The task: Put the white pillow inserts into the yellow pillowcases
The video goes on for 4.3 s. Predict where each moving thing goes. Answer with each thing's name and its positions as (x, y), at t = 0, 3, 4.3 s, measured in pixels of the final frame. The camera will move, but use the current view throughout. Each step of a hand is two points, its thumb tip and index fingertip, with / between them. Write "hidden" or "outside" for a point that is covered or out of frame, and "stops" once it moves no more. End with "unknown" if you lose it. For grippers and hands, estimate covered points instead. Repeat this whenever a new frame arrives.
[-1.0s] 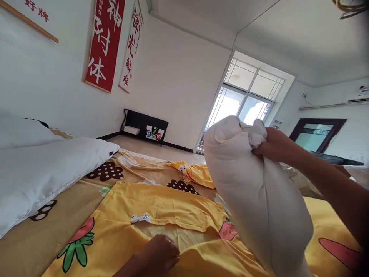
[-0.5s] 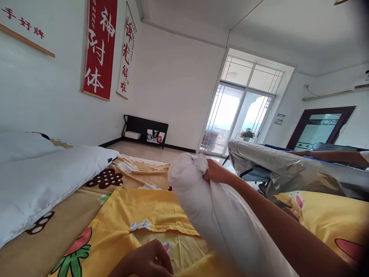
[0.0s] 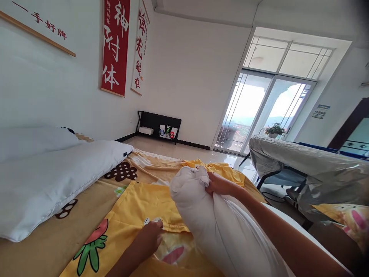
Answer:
white pillow insert: (225, 229) (248, 243) hidden
yellow pillowcase with carrot print: (141, 227) (138, 233) (140, 214)
left hand: (158, 240)/(163, 237) (165, 200)/(166, 199) (168, 203)/(169, 205)
right hand: (210, 192)/(205, 184) (170, 231)/(169, 227) unknown

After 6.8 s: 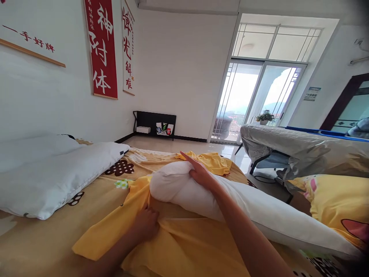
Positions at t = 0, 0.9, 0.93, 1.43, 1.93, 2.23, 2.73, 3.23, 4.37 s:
white pillow insert: (242, 204) (248, 229) (248, 228) (243, 230) (242, 228) (243, 223) (254, 226) (253, 224) (260, 246)
yellow pillowcase with carrot print: (156, 231) (134, 239) (133, 238) (129, 231) (130, 233) (133, 229) (152, 229) (146, 231) (147, 230)
left hand: (155, 223)/(156, 223) (167, 245)/(164, 246) (167, 246)/(164, 247) (164, 250)/(165, 247) (172, 248)/(161, 257) (173, 239)/(164, 251) (191, 220)/(181, 230) (187, 260)/(179, 264) (201, 256)/(192, 255)
right hand: (191, 172)/(177, 157) (173, 237)/(172, 230) (173, 240)/(172, 231) (158, 220)/(150, 220) (170, 226)/(160, 227) (202, 257)/(178, 239) (186, 229)/(178, 233) (221, 224)/(204, 214) (221, 273)/(204, 244)

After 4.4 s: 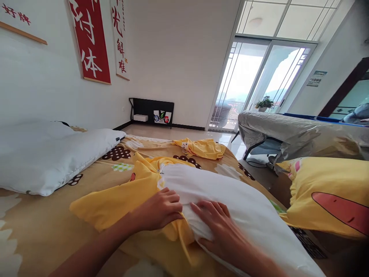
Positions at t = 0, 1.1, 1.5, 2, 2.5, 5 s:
white pillow insert: (236, 212) (232, 206) (235, 207) (223, 207) (216, 209) (174, 184)
yellow pillowcase with carrot print: (138, 200) (148, 203) (148, 202) (140, 211) (132, 222) hidden
left hand: (185, 219)/(177, 219) (152, 232)/(155, 228) (152, 237)/(155, 243) unknown
right hand: (202, 232)/(189, 211) (200, 219)/(196, 224) (192, 218)/(186, 218) (174, 204)/(173, 207) (174, 235)/(172, 228) (171, 145)/(174, 135)

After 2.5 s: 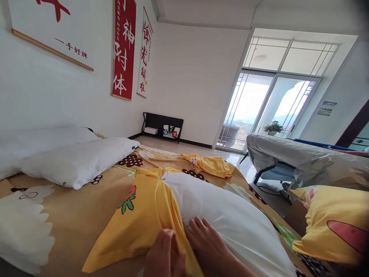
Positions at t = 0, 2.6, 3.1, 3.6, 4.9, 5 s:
white pillow insert: (228, 219) (187, 192) (198, 194) (255, 210) (276, 212) (278, 212)
yellow pillowcase with carrot print: (147, 223) hidden hidden (162, 171) (177, 167) (177, 165)
right hand: (187, 240)/(185, 232) (187, 156)/(189, 148) (180, 164)/(180, 166) (212, 170)/(209, 171) unknown

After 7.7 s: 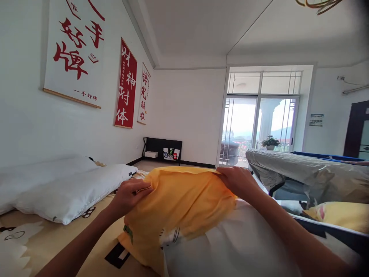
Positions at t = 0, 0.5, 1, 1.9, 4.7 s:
white pillow insert: (242, 242) (241, 243) (244, 239) (246, 241) (225, 217)
yellow pillowcase with carrot print: (179, 204) (174, 208) (172, 209) (172, 216) (166, 206)
left hand: (153, 186)/(152, 192) (144, 180)/(147, 172) (141, 167)/(140, 174) (141, 172)/(136, 179) (116, 188)/(145, 182)
right hand: (215, 177)/(218, 186) (213, 187)/(213, 195) (209, 189)/(211, 198) (218, 192)/(219, 199) (164, 166)/(179, 175)

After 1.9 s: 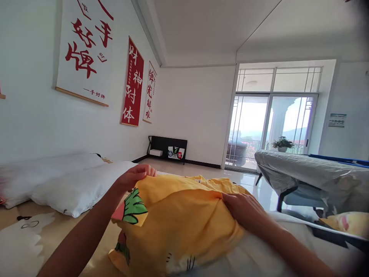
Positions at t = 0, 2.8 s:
white pillow insert: (259, 252) (239, 225)
yellow pillowcase with carrot print: (179, 219) (173, 209)
left hand: (148, 172)/(142, 178) (122, 187)/(150, 182)
right hand: (227, 196)/(228, 204) (171, 167)/(186, 177)

